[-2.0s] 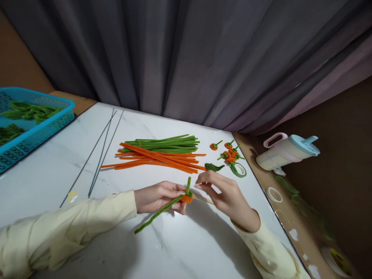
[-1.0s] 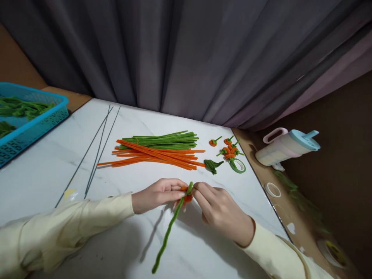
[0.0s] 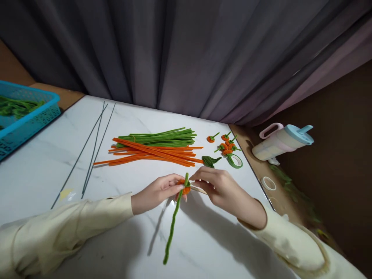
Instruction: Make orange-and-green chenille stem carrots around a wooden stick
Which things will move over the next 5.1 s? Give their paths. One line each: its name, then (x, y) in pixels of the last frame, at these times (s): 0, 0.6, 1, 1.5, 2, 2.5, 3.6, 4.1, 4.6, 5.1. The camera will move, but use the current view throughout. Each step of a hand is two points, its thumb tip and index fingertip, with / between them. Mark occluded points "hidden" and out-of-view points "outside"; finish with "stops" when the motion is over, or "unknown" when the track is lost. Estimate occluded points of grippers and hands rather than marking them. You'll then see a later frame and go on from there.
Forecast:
orange chenille carrot with long green stem: (185, 187) (185, 189) (185, 189) (185, 189) (181, 188) (184, 182) (175, 180) (173, 173) (164, 148) (170, 154)
wooden stick: (199, 190) (199, 190) (199, 190) (199, 190) (199, 190) (199, 190) (199, 190) (187, 180) (191, 165) (197, 194)
left hand: (186, 186)/(189, 187) (186, 185)/(187, 188) (187, 187)/(187, 188) (186, 188)/(192, 186) (182, 181)/(190, 182) (182, 177)/(187, 175) (179, 173)/(183, 179) (177, 165)/(176, 169) (169, 146)/(169, 143) (174, 156)/(171, 149)
right hand: (198, 182)/(190, 185) (197, 194)/(189, 188) (197, 191)/(187, 187) (206, 197)/(185, 186) (201, 195)/(183, 182) (184, 195)/(183, 201) (209, 176)/(214, 189) (196, 190)/(190, 188) (192, 166)/(179, 157) (186, 165)/(171, 155)

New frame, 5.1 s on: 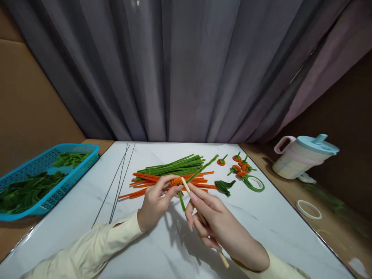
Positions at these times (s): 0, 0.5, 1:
orange chenille carrot with long green stem: (177, 183) (179, 184) (183, 189)
wooden stick: (205, 222) (207, 204) (206, 200)
left hand: (180, 185)/(178, 178) (182, 179)/(180, 180) (185, 186)/(183, 186)
right hand: (187, 192)/(178, 184) (188, 186)/(190, 193) (186, 188)/(191, 195)

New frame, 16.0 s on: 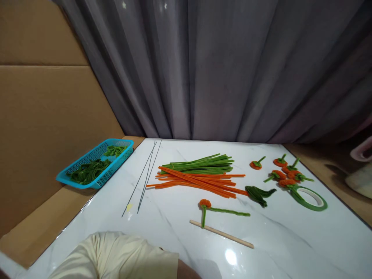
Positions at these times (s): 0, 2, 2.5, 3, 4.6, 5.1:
orange chenille carrot with long green stem: (205, 205) (205, 205) (205, 205) (204, 204) (220, 231) (216, 226)
wooden stick: (221, 233) (221, 233) (221, 233) (221, 233) (221, 233) (233, 229)

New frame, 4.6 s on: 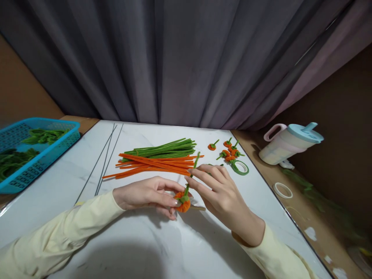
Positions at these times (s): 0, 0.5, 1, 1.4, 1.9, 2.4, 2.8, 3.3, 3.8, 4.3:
orange chenille carrot with long green stem: (183, 202) (180, 199) (181, 199) (179, 185) (177, 188) (177, 185) (177, 184) (178, 195) (177, 197) (177, 213)
wooden stick: (198, 208) (203, 201) (209, 194) (214, 188) (214, 214) (217, 210) (218, 214) (212, 216) (218, 216) hidden
left hand: (181, 206)/(189, 198) (176, 202)/(183, 191) (181, 213)/(182, 193) (178, 197)/(179, 179) (178, 197)/(179, 183) (179, 195)/(174, 184) (179, 192)/(174, 180) (181, 203)/(174, 191) (175, 203)/(170, 191) (176, 215)/(173, 209)

